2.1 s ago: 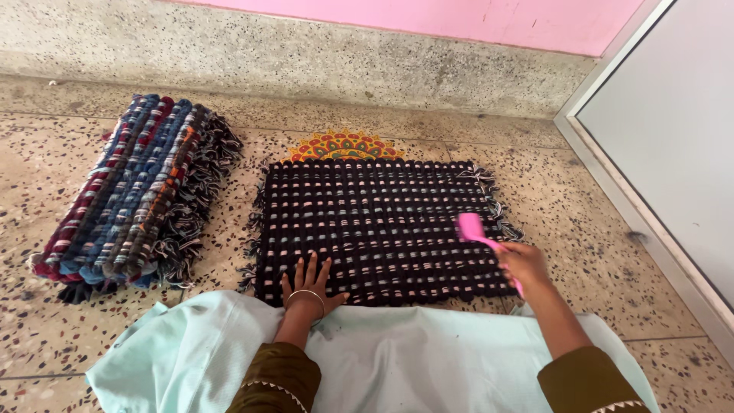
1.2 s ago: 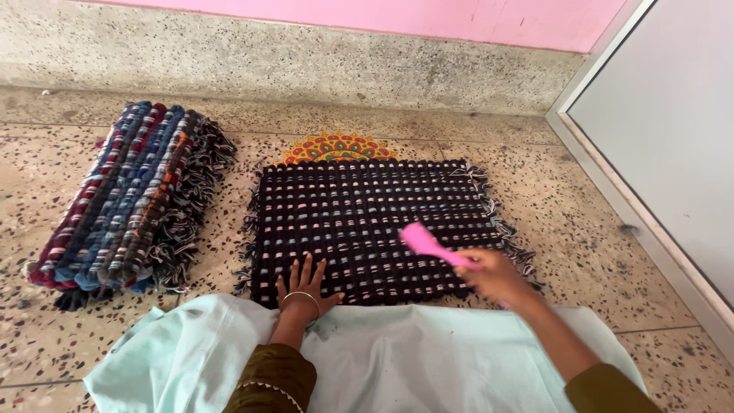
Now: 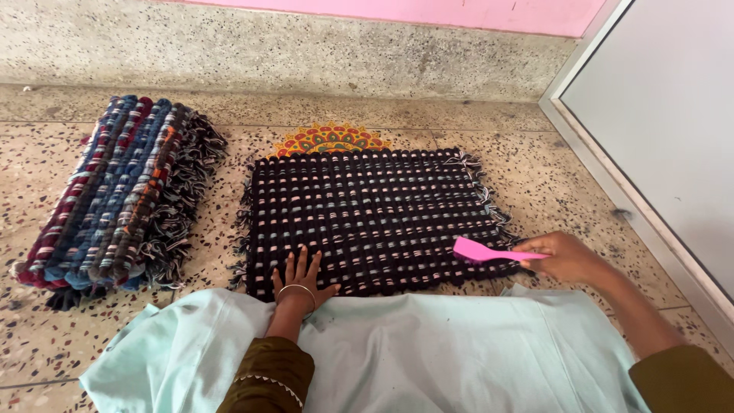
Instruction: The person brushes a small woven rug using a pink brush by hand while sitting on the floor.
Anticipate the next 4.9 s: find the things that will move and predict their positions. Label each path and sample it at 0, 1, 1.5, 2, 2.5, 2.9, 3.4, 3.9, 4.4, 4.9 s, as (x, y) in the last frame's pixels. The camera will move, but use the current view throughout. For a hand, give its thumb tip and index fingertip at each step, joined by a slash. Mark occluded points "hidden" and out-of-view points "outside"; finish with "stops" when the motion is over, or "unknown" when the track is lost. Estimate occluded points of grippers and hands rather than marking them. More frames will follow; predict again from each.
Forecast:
pink brush: (500, 255) (466, 245) (480, 269) (465, 217) (403, 219) (400, 242) (483, 223) (384, 237) (385, 239) (457, 230)
black woven rug with white dots: (372, 223) (376, 227) (385, 240) stops
left hand: (339, 289)/(318, 252) (334, 280)/(324, 268) (336, 281)/(329, 279) (324, 269)/(311, 239) (315, 278)/(298, 248) (316, 278)/(298, 248) (308, 260)/(299, 238) stops
right hand: (518, 266)/(509, 254) (483, 255)/(479, 248) (496, 275)/(491, 270) (460, 222)/(456, 219) (412, 244)/(404, 224) (403, 261)/(399, 253) (475, 229)/(473, 226) (406, 256)/(399, 243) (411, 257)/(401, 243) (450, 244)/(450, 233)

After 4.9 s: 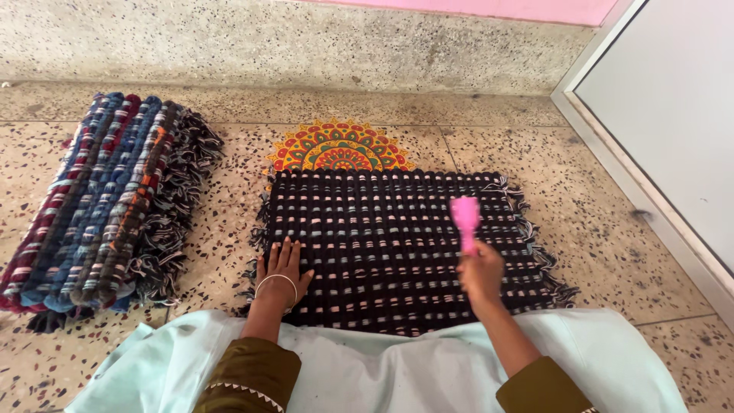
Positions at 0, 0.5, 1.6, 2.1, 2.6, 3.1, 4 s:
pink brush: (468, 239) (467, 242) (381, 262) (370, 270) (411, 246) (445, 252) (361, 281)
right hand: (461, 254)/(460, 242) (453, 256)/(454, 243) (410, 282)/(399, 264) (401, 290)/(390, 274) (421, 268)/(417, 259) (442, 264)/(441, 261) (401, 286)/(387, 271)

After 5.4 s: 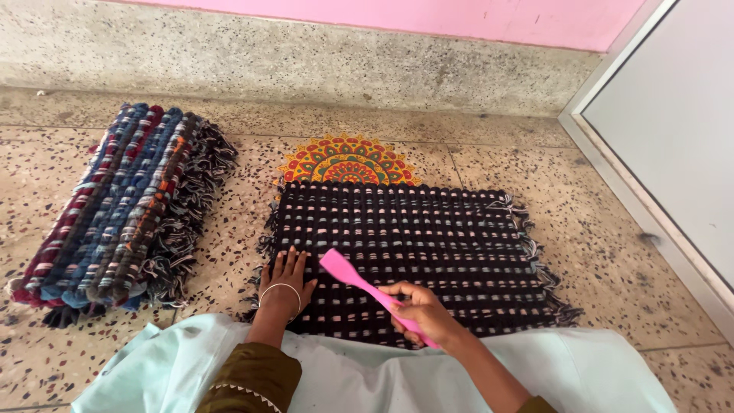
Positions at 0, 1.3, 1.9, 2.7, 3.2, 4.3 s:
pink brush: (372, 290) (411, 262) (439, 247) (382, 238) (442, 219) (316, 222)
right hand: (396, 306)/(383, 287) (411, 286)/(416, 267) (432, 266)/(437, 250) (389, 267)/(389, 241) (426, 230)/(432, 218) (326, 244)/(321, 221)

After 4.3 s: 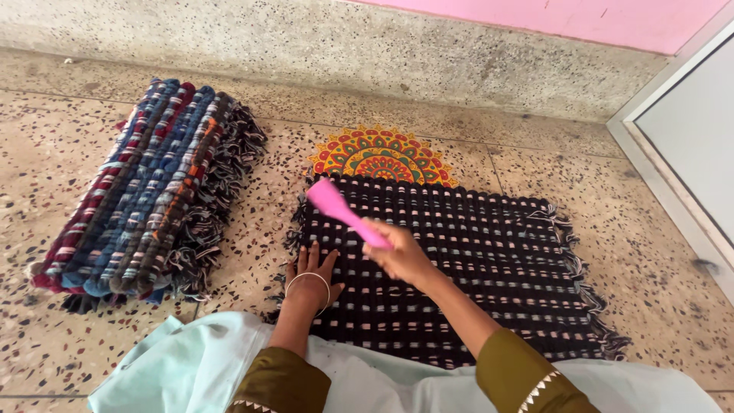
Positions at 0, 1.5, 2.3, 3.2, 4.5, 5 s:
pink brush: (358, 226) (468, 229) (489, 240) (491, 264) (470, 269) (383, 282)
right hand: (367, 251)/(363, 224) (469, 255)/(470, 236) (474, 265)/(485, 243) (461, 275)/(482, 263) (472, 303)/(475, 273) (399, 323)/(402, 287)

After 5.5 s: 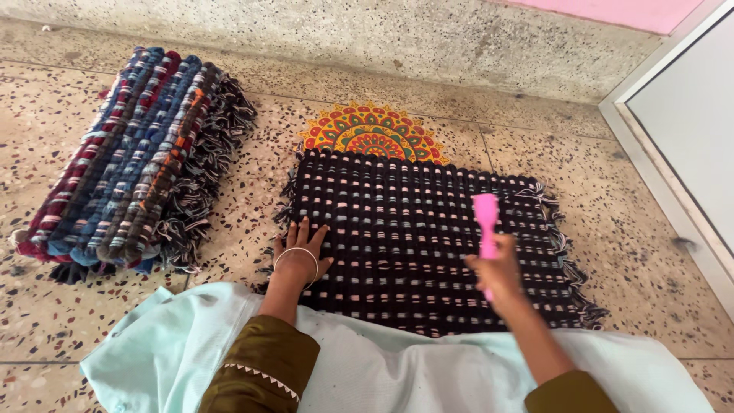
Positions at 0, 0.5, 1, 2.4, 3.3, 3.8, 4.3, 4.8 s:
pink brush: (487, 236) (420, 230) (388, 249) (478, 251) (539, 248) (537, 246) (583, 186) (612, 69)
black woven rug with white dots: (425, 240) (425, 240) (425, 240) (425, 240) (413, 245) (412, 244) (432, 244) (463, 219)
left hand: (331, 261)/(323, 226) (329, 262)/(322, 225) (328, 264)/(321, 227) (328, 265)/(322, 230) (328, 266)/(324, 231) (327, 263)/(323, 230) (329, 262)/(322, 229) (413, 199)/(397, 187)
right hand: (467, 257)/(490, 243) (428, 268)/(433, 238) (383, 291)/(397, 263) (460, 275)/(479, 258) (544, 289)/(567, 276) (538, 279)/(554, 274) (572, 214)/(579, 210) (584, 120)/(589, 112)

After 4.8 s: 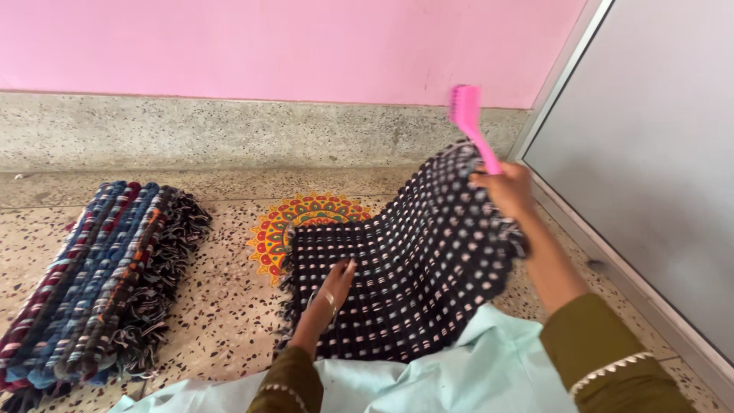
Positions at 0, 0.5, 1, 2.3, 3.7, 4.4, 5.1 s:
pink brush: (479, 140) (356, 203) (433, 286) (390, 262) (411, 298) stops
black woven rug with white dots: (401, 275) (358, 305) (359, 301) (322, 291) (348, 298) (329, 300) (328, 302)
left hand: (353, 265)/(342, 256) (356, 215)/(359, 229) (358, 288)/(331, 291) (267, 304)/(257, 297) (290, 327)/(261, 325) (226, 332)/(186, 320) (262, 375)/(243, 338)
right hand: (472, 179)/(475, 172) (358, 223)/(352, 219) (426, 299)/(424, 298) (382, 289)/(395, 285) (420, 309)/(423, 307) stops

